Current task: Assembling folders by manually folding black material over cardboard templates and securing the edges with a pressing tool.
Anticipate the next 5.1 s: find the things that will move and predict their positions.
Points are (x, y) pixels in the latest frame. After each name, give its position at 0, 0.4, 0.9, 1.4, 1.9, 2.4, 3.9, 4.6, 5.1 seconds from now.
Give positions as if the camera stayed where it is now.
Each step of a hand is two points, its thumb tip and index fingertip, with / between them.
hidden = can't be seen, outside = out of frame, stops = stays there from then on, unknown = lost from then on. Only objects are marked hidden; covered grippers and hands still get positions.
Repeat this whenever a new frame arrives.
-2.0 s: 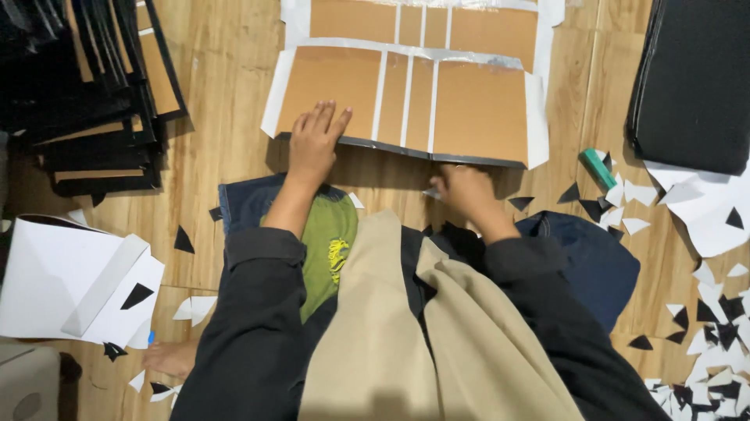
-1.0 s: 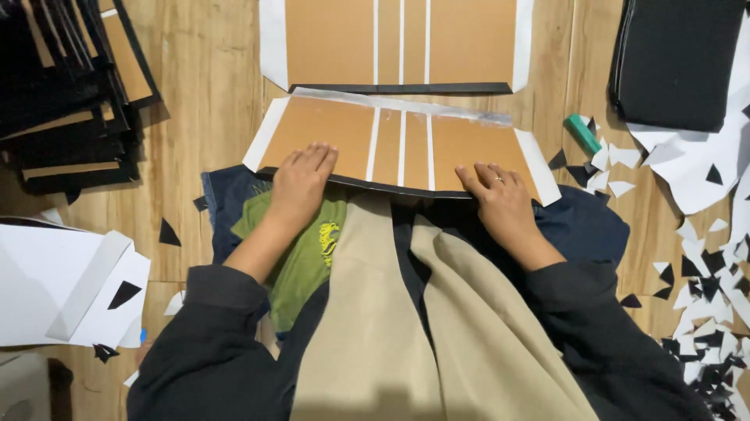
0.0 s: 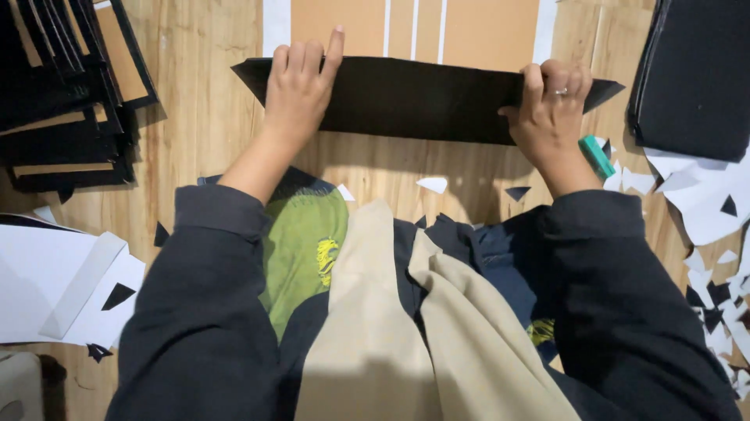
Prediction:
black-covered cardboard folder: (422, 101) (416, 66) (413, 63) (408, 65) stops
green pressing tool: (596, 157) (596, 157) (596, 157) (596, 157) (582, 127) (492, 128) (398, 119) (369, 127) (347, 132)
left hand: (310, 58)/(337, 32) (313, 19)/outside (326, 28)/outside (447, 120)/(437, 65) (447, 135)/(435, 70) (441, 137)/(436, 70) (353, 130)/(340, 56) (340, 92)/(332, 52) (332, 120)/(329, 52)
right hand: (512, 99)/(531, 66) (494, 72)/(522, 12) (482, 72)/(495, 6) (485, 79)/(494, 24) (574, 151)/(594, 138) (484, 144)/(497, 136) (401, 140)/(405, 135) (310, 153)/(308, 145) (366, 139)/(357, 128)

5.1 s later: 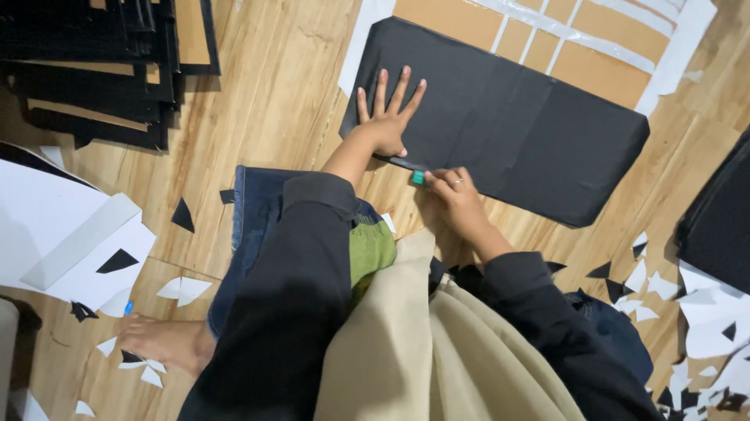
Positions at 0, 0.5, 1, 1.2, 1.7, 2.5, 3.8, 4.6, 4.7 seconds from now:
black-covered cardboard folder: (492, 120) (492, 120) (492, 120) (492, 120) (492, 120) (492, 120) (492, 165) (494, 200) (495, 197)
black-covered cardboard folder: (525, 47) (525, 47) (525, 47) (525, 47) (525, 47) (525, 47) (525, 47) (548, 82) (560, 65)
stack of tan cardboard folder templates: (545, 9) (545, 9) (545, 9) (545, 9) (545, 9) (545, 9) (545, 9) (562, 9) (556, 22)
green pressing tool: (420, 178) (440, 173) (452, 179) (509, 200) (473, 177) (605, 239) (613, 284) stops
left hand: (401, 151)/(423, 83) (410, 172)/(423, 86) (408, 175)/(425, 85) (407, 174)/(426, 84) (429, 167)/(426, 83) (429, 171)/(428, 87) (466, 114)/(472, 98) (507, 113)/(527, 79) (507, 102)/(536, 64)
right hand: (432, 186)/(428, 173) (442, 180)/(444, 174) (455, 188)/(457, 179) (506, 208)/(510, 207) (463, 183)/(472, 183) (599, 235)/(601, 239) (526, 209)/(537, 207) (510, 152)/(524, 146) (507, 151)/(523, 145)

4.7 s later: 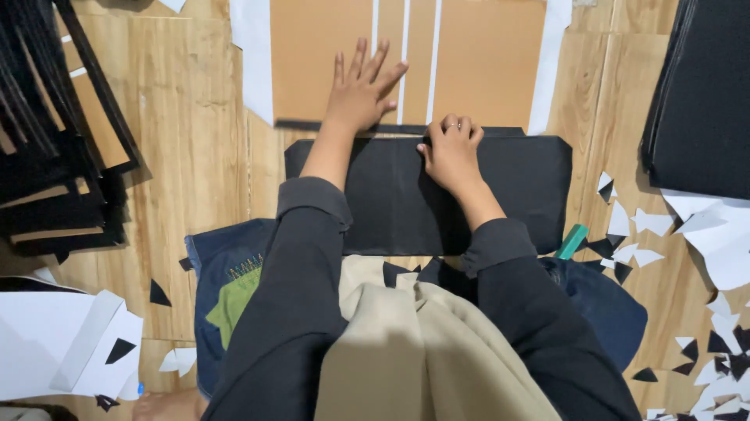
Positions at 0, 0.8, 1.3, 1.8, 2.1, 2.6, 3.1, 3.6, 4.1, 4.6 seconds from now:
black-covered cardboard folder: (427, 194) (418, 186) (412, 179) (390, 218) stops
black-covered cardboard folder: (404, 61) (404, 96) (404, 96) (404, 96) (404, 96) (417, 67) (399, 220) (377, 285) (379, 225) (392, 172)
stack of tan cardboard folder templates: (402, 21) (401, 115) (401, 115) (401, 115) hidden hidden hidden hidden hidden hidden
left hand: (397, 104)/(407, 62) (403, 194)/(398, 150) (377, 238)/(410, 206) (367, 224)/(385, 190) (386, 124)/(399, 88) (390, 107)/(399, 104) (341, 208)/(354, 192) (316, 260)/(338, 249) (311, 164)/(304, 154) (308, 139)/(313, 102)
right hand: (422, 148)/(433, 137) (440, 157)/(444, 137) (439, 239)/(426, 204) (454, 225)/(431, 202) (446, 230)/(434, 195) (439, 205)/(438, 172) (459, 214)/(434, 194) (471, 259)/(439, 247) (473, 169)/(493, 147) (479, 138)/(500, 111)

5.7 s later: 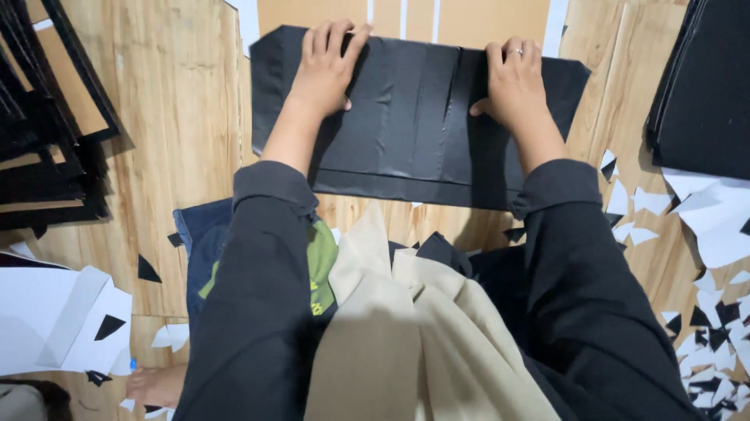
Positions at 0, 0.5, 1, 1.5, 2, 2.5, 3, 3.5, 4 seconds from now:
black-covered cardboard folder: (416, 110) (406, 107) (393, 110) (393, 110) (393, 110) (393, 110) (393, 110) (393, 110) (408, 140)
green pressing tool: (574, 215) (574, 215) (569, 218) (423, 168) (505, 179) (460, 171) (462, 166) (464, 162) hidden
left hand: (344, 97)/(365, 29) (436, 175)/(412, 108) (428, 176)/(410, 107) (412, 173)/(414, 109) (409, 174)/(402, 108) (353, 164)/(327, 84) (308, 106)/(319, 82) (356, 162)/(329, 86) (360, 187)/(335, 116)
right hand: (473, 108)/(495, 50) (531, 136)/(564, 96) (550, 213)/(581, 195) (414, 183)/(432, 172) (489, 183)/(506, 184) (447, 173)/(458, 180) (318, 185)/(313, 172) (464, 185)/(473, 173) (568, 165)/(600, 148)

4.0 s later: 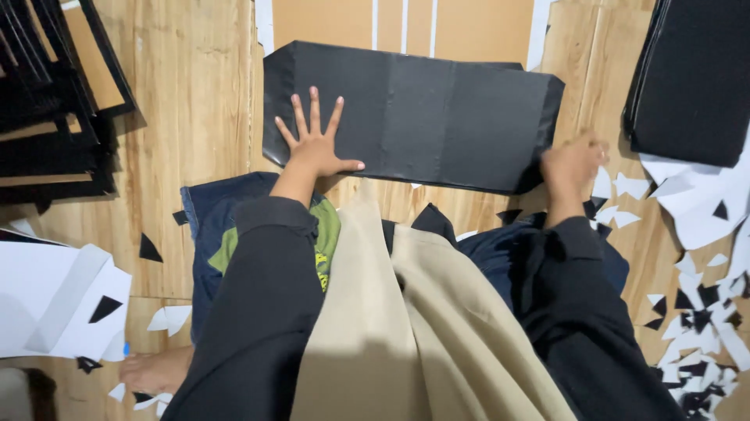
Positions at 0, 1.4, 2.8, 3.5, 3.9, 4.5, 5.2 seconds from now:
black-covered cardboard folder: (410, 118) (418, 113) (403, 171) stops
black-covered cardboard folder: (404, 26) (403, 7) outside (403, 140) (406, 172) (428, 73) (414, 88)
left hand: (363, 167)/(342, 100) (388, 90)/(379, 49) (385, 88)/(378, 52) (356, 171)/(367, 159) (344, 195)/(358, 181) (349, 28)/outside (362, 55)/(380, 21)
right hand: (556, 152)/(584, 136) outside (471, 10)/outside (477, 203)/(456, 191) (497, 208)/(473, 200) (509, 79)/(519, 14) (476, 100)/(478, 31)

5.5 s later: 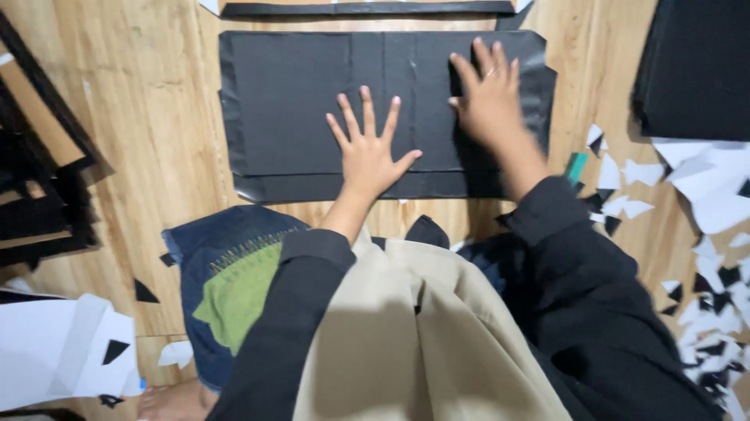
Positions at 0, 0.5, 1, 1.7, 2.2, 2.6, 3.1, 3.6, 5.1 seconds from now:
green pressing tool: (575, 168) (575, 168) (568, 198) (457, 154) (465, 164) (397, 162) (284, 180) (334, 164) (575, 145)
left hand: (422, 150)/(398, 97) (390, 147)/(378, 103) (395, 176)/(363, 105) (394, 172)/(359, 97) (393, 174)/(360, 100) (359, 159)/(354, 102) (298, 145)/(282, 84) (309, 148)/(283, 86) (351, 20)/outside
right hand: (452, 107)/(453, 57) (471, 116)/(500, 97) (575, 166)/(607, 144) (457, 163)/(469, 154) (463, 170)/(474, 169) (405, 167)/(412, 159) (307, 176)/(312, 172) (360, 175)/(357, 167) (430, 155)/(452, 112)

